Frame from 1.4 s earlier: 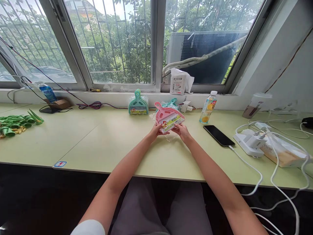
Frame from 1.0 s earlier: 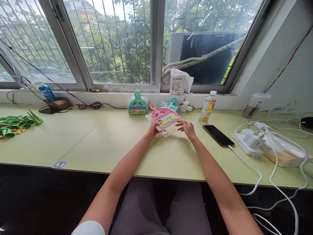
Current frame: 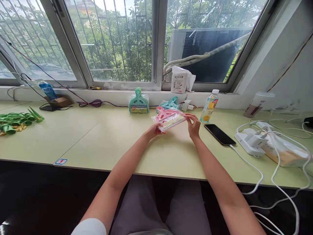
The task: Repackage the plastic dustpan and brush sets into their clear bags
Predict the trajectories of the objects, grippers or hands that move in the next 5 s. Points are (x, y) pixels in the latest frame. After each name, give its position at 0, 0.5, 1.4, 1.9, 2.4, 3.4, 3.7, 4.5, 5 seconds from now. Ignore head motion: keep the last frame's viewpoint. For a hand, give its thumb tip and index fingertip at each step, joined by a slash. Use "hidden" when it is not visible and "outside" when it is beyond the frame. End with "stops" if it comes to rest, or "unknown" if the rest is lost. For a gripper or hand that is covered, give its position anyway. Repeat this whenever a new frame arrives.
bagged pink dustpan and brush set: (169, 119) (170, 120) (168, 118) (167, 118) (165, 118) (136, 106) stops
left hand: (163, 126)/(166, 122) (165, 129)/(167, 126) (159, 125)/(158, 120) (155, 124)/(155, 119) unknown
right hand: (187, 117)/(184, 116) (184, 119)/(183, 115) (179, 123)/(180, 119) (176, 129)/(175, 121) (174, 128)/(175, 122) (145, 113)/(145, 110) (146, 112)/(146, 110) (142, 113)/(139, 111) (168, 110)/(170, 108)

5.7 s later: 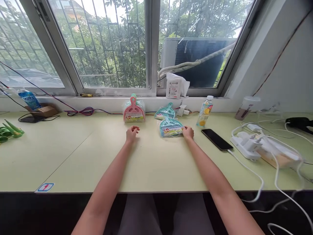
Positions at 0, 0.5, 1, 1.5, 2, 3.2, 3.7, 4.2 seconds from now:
teal dustpan: (171, 127) (165, 131) (161, 125) (170, 126) (167, 130) (175, 127) (161, 132) (169, 141)
teal brush with blue bristles: (171, 127) (165, 130) (160, 124) (169, 125) (166, 129) (174, 126) (161, 132) (168, 139)
colorful paper label: (172, 132) (168, 137) (167, 131) (174, 132) (174, 134) (180, 132) (177, 131) (201, 136)
clear plastic bag: (171, 128) (166, 133) (160, 127) (167, 127) (154, 129) (121, 131) stops
left hand: (137, 129)/(139, 129) (161, 126)/(157, 123) (154, 124)/(148, 120) (159, 124)/(164, 128) (148, 122)/(152, 125) (131, 127)/(122, 121) (155, 127)/(155, 128) unknown
right hand: (182, 128)/(182, 127) (180, 126)/(182, 124) (170, 131)/(171, 131) (176, 128)/(181, 125) (175, 131)/(177, 126) (180, 128)/(184, 126) (179, 128)/(177, 132) (174, 128)/(174, 131)

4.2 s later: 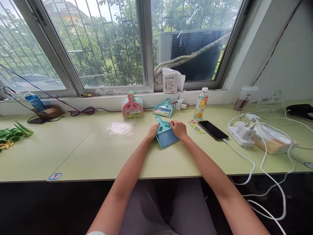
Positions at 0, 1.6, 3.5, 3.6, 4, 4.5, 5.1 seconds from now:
teal dustpan: (166, 134) (156, 127) (157, 133) (156, 132) (156, 133) (160, 131) (173, 138)
teal brush with blue bristles: (165, 132) hidden (181, 133) (181, 133) (186, 133) (183, 129) (173, 136)

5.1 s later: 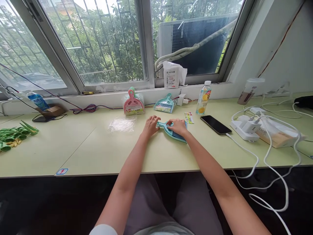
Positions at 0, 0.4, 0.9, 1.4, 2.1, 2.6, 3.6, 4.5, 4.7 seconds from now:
teal dustpan: (175, 133) (175, 134) (176, 133) (175, 131) (171, 123) (152, 117) (156, 120) (161, 121) (161, 119)
teal brush with blue bristles: (175, 131) (175, 132) (176, 131) (176, 129) (171, 122) (152, 117) (156, 119) (161, 119) (161, 118)
colorful paper label: (189, 118) (189, 118) (189, 118) (189, 118) (188, 116) (169, 121) (163, 126) (164, 125) (163, 123)
left hand: (159, 127)/(161, 121) (160, 126)/(163, 125) (161, 127)/(164, 127) (160, 122)/(162, 116) (163, 121)/(163, 120) (146, 117)/(146, 115) (153, 117)/(152, 116) (160, 123)/(157, 118) (159, 122)/(156, 117)
right hand: (169, 127)/(167, 125) (168, 128)/(167, 125) (170, 129)/(169, 127) (169, 126)/(169, 124) (188, 117)/(188, 114) (176, 123)/(174, 122) (166, 126)/(163, 120) (170, 121)/(171, 119) (176, 115)/(183, 113)

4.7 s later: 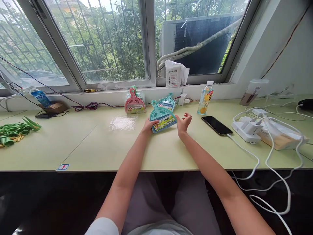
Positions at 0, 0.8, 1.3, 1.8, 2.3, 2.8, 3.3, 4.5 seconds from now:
teal dustpan: (162, 118) (165, 116) (170, 114) (172, 116) (163, 124) (165, 121) (166, 115) (166, 114)
teal brush with blue bristles: (161, 117) (164, 114) (169, 113) (172, 115) (162, 123) (164, 120) (166, 114) (165, 112)
colorful paper label: (164, 122) (168, 119) (172, 118) (175, 119) (169, 124) (169, 122) (169, 118) (169, 118)
clear plastic bag: (123, 123) (123, 124) (136, 115) (151, 118) (147, 116) (150, 109) (149, 105) (156, 106)
left hand: (160, 121)/(157, 116) (143, 116)/(142, 114) (147, 120)/(153, 120) (148, 122)/(151, 121) (142, 119)/(143, 119) (146, 116)/(147, 116) (146, 111)/(141, 110) (163, 118)/(162, 114)
right hand: (177, 115)/(184, 113) (170, 120)/(172, 119) (174, 119)/(176, 118) (177, 120)/(179, 119) (171, 124)/(172, 122) (171, 122)/(172, 121) (171, 119)/(173, 118) (170, 117)/(173, 116)

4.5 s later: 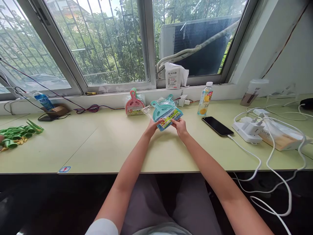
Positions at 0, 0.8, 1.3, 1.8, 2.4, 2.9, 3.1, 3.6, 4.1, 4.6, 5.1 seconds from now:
teal dustpan: (166, 115) (168, 114) (168, 114) (170, 113) (164, 115) (160, 120) (159, 120) (157, 121) (161, 119) (169, 113) (172, 111)
teal brush with blue bristles: (165, 114) (168, 113) (168, 113) (169, 112) (164, 114) (160, 115) (158, 115) (155, 117) (160, 115) (168, 112) (171, 110)
colorful paper label: (169, 119) (172, 118) (171, 117) (173, 117) (170, 118) (168, 118) (167, 118) (165, 123) (167, 118) (172, 116) (175, 116)
clear plastic bag: (156, 108) (159, 108) (159, 109) (161, 108) (156, 112) (154, 115) (152, 117) (151, 120) (154, 115) (161, 110) (168, 110)
left hand: (164, 120)/(162, 115) (163, 121)/(162, 116) (160, 120)/(162, 121) (164, 121)/(165, 123) (164, 121)/(165, 115) (164, 121)/(168, 117) (163, 120)/(166, 114) (162, 120)/(165, 113) (163, 121)/(166, 113) (156, 113)/(147, 108) (167, 117)/(170, 116)
right hand: (170, 118)/(173, 118) (172, 118)/(175, 117) (172, 118)/(175, 117) (173, 118)/(176, 118) (168, 119)/(172, 118) (165, 121)/(168, 118) (164, 122)/(167, 119) (163, 123)/(165, 119) (166, 121)/(168, 118) (173, 117)/(175, 116) (176, 116)/(179, 115)

